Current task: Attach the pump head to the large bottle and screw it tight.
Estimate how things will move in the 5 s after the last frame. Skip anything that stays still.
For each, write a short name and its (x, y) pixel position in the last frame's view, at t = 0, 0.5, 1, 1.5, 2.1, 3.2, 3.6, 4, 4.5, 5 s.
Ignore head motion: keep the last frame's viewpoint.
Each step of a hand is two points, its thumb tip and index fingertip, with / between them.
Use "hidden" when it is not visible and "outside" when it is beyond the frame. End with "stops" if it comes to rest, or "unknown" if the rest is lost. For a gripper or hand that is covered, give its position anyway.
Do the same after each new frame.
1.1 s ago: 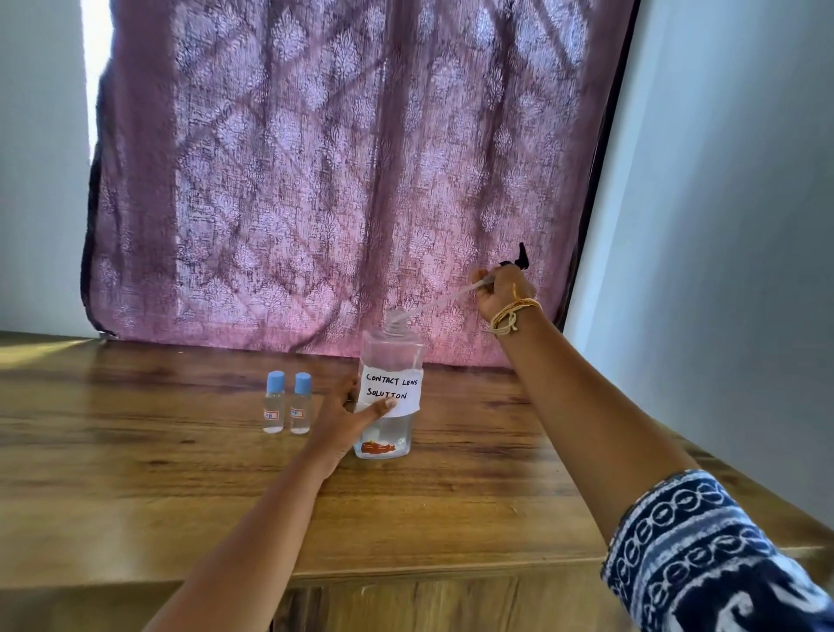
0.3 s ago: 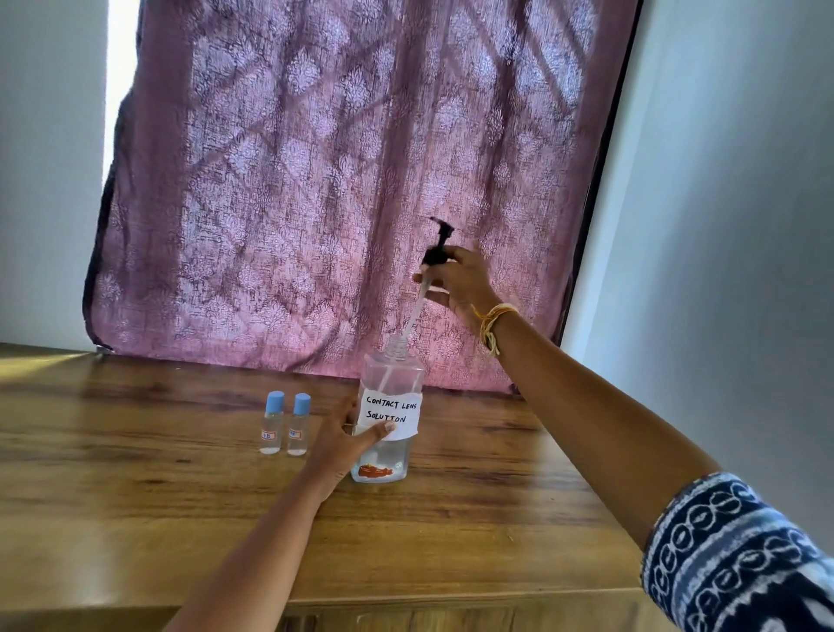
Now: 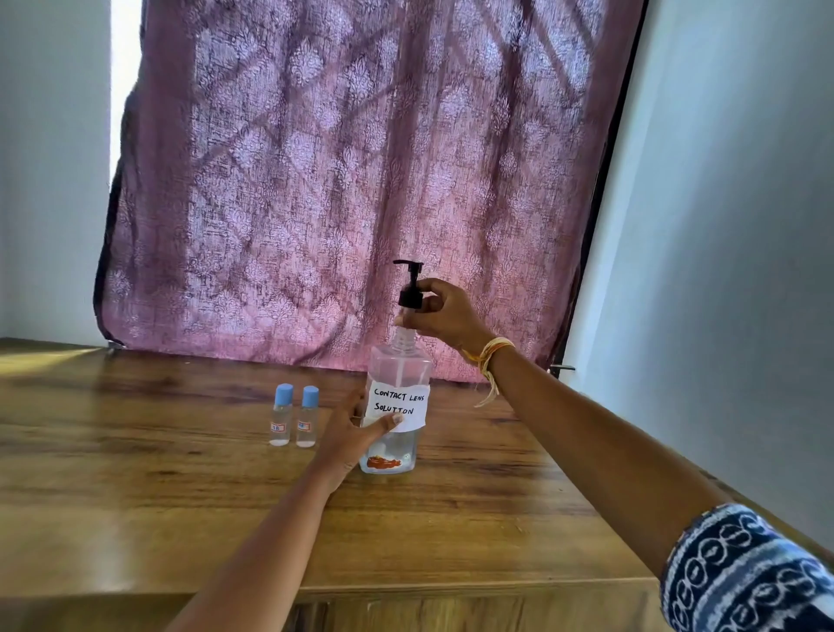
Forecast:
black pump head with clear tube: (412, 288) (408, 299) (408, 314) stops
right hand: (399, 322)/(407, 298) (398, 327)/(405, 307) (404, 332)/(410, 324) (401, 338)/(404, 321) (396, 336)/(409, 325) (378, 331)/(414, 324) (417, 337)/(409, 322) (406, 341)/(407, 320) (399, 342)/(410, 321) (400, 339)/(401, 326)

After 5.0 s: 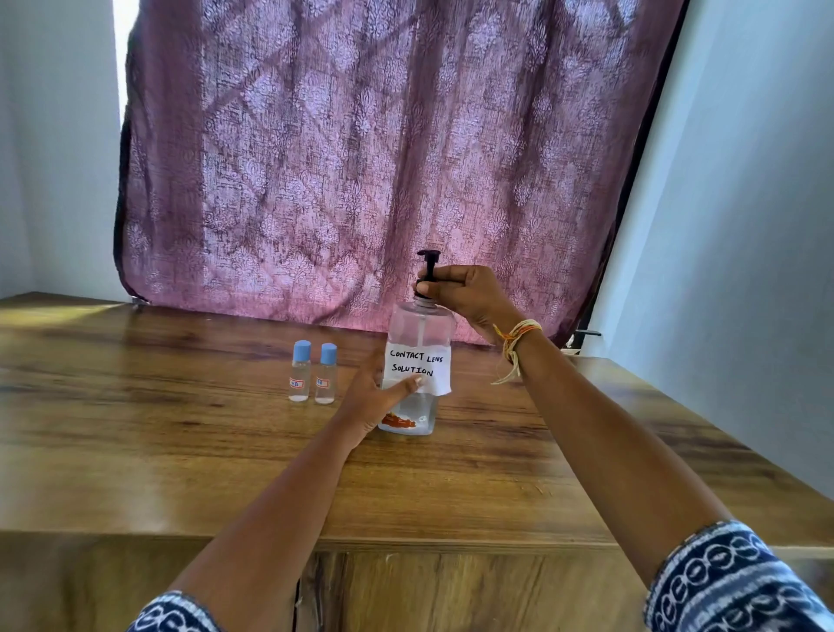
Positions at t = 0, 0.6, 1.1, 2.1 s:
black pump head with clear tube: (429, 276) (429, 276) (428, 278) (403, 272)
large clear labelled bottle: (416, 366) (414, 366) (414, 366) (390, 356)
left hand: (421, 380)/(411, 356) (416, 378)/(410, 359) (417, 377)/(413, 360) (289, 394)/(292, 391)
right hand: (420, 296)/(422, 283) (422, 300)/(424, 281) (420, 359)/(440, 324) (385, 416)/(401, 378)

